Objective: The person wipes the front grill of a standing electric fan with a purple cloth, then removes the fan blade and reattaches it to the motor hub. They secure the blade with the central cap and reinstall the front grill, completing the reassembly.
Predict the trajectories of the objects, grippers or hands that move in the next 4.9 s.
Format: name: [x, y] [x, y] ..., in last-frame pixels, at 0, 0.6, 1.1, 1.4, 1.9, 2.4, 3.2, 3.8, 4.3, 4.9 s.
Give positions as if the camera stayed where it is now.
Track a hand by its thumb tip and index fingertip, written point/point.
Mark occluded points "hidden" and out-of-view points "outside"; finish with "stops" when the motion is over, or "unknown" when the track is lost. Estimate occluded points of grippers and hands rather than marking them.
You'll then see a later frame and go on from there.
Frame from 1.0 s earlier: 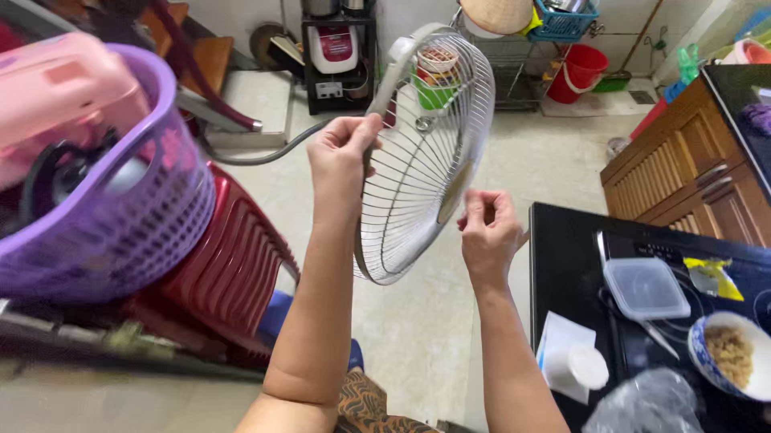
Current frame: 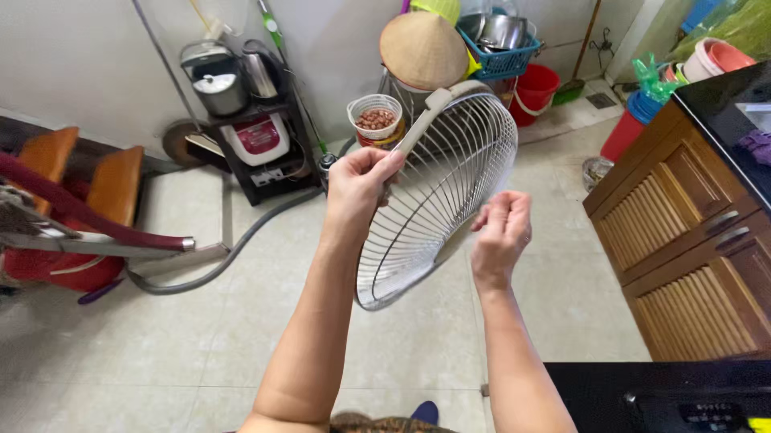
round wire fan grill: [438, 192] [501, 86] [528, 41] [571, 20] [632, 11] outside outside outside outside outside
left hand: [399, 153]/[399, 163] [493, 60]/[489, 71] [524, 15]/[520, 24] outside outside outside outside outside outside outside
right hand: [503, 190]/[493, 199] [488, 114]/[489, 114] [570, 49]/[566, 68] [721, 3]/[706, 23] [689, 83]/[663, 85] [655, 22]/[637, 19] outside outside outside outside

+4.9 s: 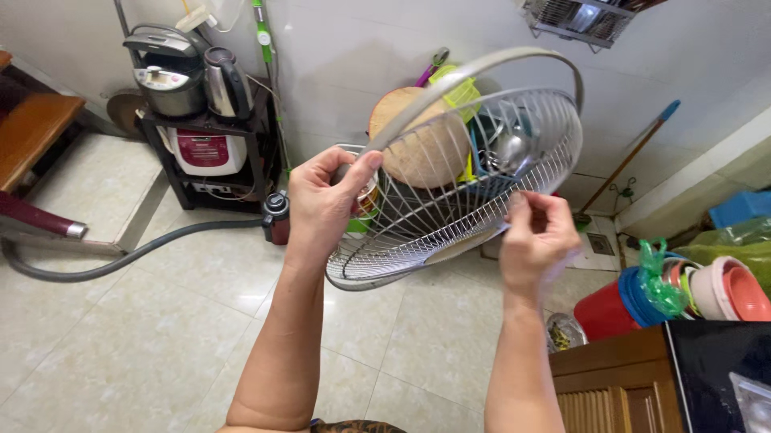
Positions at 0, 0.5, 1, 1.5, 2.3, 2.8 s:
round wire fan grill: [458, 183] [450, 182] [448, 178] [518, 183] [591, 214] [584, 188]
left hand: [374, 155]/[367, 176] [370, 154]/[361, 177] [364, 151]/[361, 174] [414, 152]/[405, 177] [492, 174]/[490, 191] [475, 167]/[472, 191]
right hand: [530, 189]/[529, 191] [544, 171]/[541, 178] [577, 207]/[563, 224] [630, 199]/[635, 190] [727, 218]/[715, 218] [642, 213]/[641, 214]

